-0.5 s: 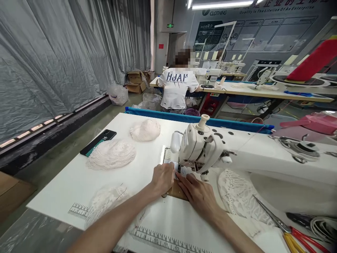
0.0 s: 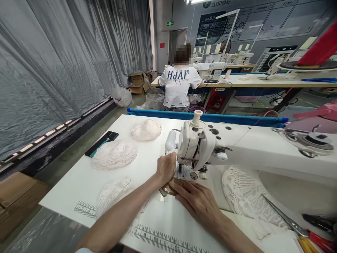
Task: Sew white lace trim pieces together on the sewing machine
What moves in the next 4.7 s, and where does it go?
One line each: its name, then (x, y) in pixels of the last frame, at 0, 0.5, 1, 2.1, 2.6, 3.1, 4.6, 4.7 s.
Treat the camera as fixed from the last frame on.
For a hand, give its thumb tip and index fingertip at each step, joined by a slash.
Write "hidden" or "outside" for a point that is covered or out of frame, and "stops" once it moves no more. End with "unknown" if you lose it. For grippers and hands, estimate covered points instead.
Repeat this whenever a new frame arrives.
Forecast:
white lace and mesh piece: (113, 194) (113, 194) (113, 194) (113, 194) (116, 208) (118, 221) outside outside
left hand: (172, 161)/(175, 164) (170, 155)/(172, 157) (164, 144)/(162, 146) unknown

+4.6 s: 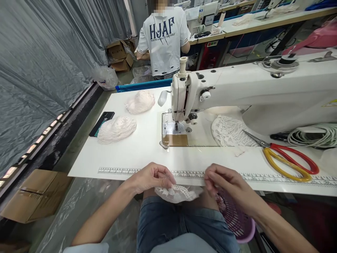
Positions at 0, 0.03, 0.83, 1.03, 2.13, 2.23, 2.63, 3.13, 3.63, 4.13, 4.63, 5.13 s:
white lace and mesh piece: (179, 193) (175, 193) (183, 197) (193, 199) (191, 196) (192, 194) (191, 191) (188, 197) (186, 197) (187, 192) (184, 192) (182, 192)
left hand: (175, 186)/(176, 183) (175, 186)/(176, 184) (186, 193)/(184, 193) (201, 197)/(196, 196) (192, 197)/(189, 193) (192, 194)/(188, 193) (189, 196)/(187, 190) (190, 193)/(187, 191) (187, 195)/(185, 192) (184, 189)/(181, 187) (191, 198)/(186, 194) (187, 199)/(184, 189)
right hand: (212, 175)/(213, 188) (218, 176)/(220, 190) unknown

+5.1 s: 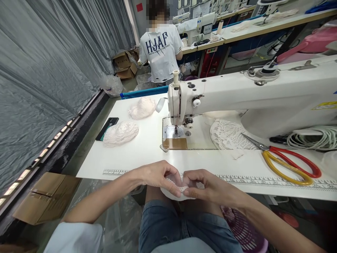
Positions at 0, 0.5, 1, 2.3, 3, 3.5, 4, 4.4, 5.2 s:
white lace and mesh piece: (179, 192) (179, 187) (196, 146) (177, 157) (181, 160) (182, 160) (181, 156) (180, 147) (185, 137)
left hand: (183, 198)/(181, 189) (179, 190)/(175, 185) (185, 149)/(183, 151) (167, 159)/(179, 159) (168, 160)/(177, 159) (167, 159)/(177, 159) (169, 158)/(177, 159) (169, 148)/(179, 149) (172, 136)/(178, 134)
right hand: (182, 191)/(188, 194) (190, 196)/(193, 194) (211, 155)/(215, 160) (180, 154)/(179, 156) (178, 143)/(180, 149) (178, 144)/(180, 148) (184, 144)/(181, 144) (183, 146)/(182, 139) unknown

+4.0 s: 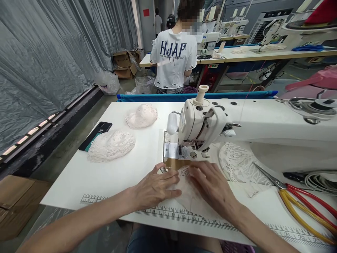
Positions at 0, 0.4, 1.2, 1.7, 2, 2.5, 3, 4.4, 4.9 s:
white lace and mesh piece: (187, 188) (185, 174) (190, 160) (189, 161) (186, 155) (183, 156) (184, 154) (186, 159) (188, 157)
left hand: (171, 187)/(182, 191) (172, 173)/(183, 176) (174, 156)/(182, 155) (176, 156)/(183, 156) (177, 155)/(180, 157) (176, 156)/(178, 159) (174, 156)/(180, 158) (175, 154)/(183, 156) (175, 156)/(182, 156)
right hand: (191, 173)/(187, 171) (188, 172)/(186, 162) unknown

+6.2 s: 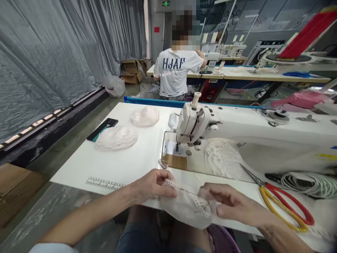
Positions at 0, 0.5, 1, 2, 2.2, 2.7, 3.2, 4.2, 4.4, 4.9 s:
white lace and mesh piece: (186, 204) outside outside outside outside outside outside outside outside outside
left hand: (180, 195)/(175, 189) outside/(180, 233) outside outside (172, 251)/(168, 249) (167, 244)/(158, 239) (171, 250)/(173, 243) outside outside outside
right hand: (211, 211)/(204, 207) outside outside outside outside outside outside outside outside outside

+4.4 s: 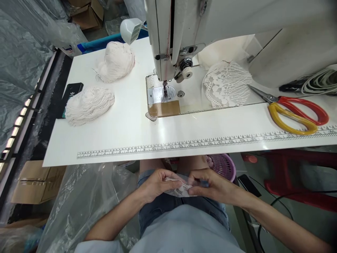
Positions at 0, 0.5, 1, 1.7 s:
left hand: (184, 185)/(184, 184) (185, 192)/(181, 185) (184, 190)/(183, 188) (183, 188)/(182, 186)
right hand: (191, 195)/(195, 193) (186, 186)/(190, 189) (185, 188)/(183, 182) (184, 187)/(185, 184)

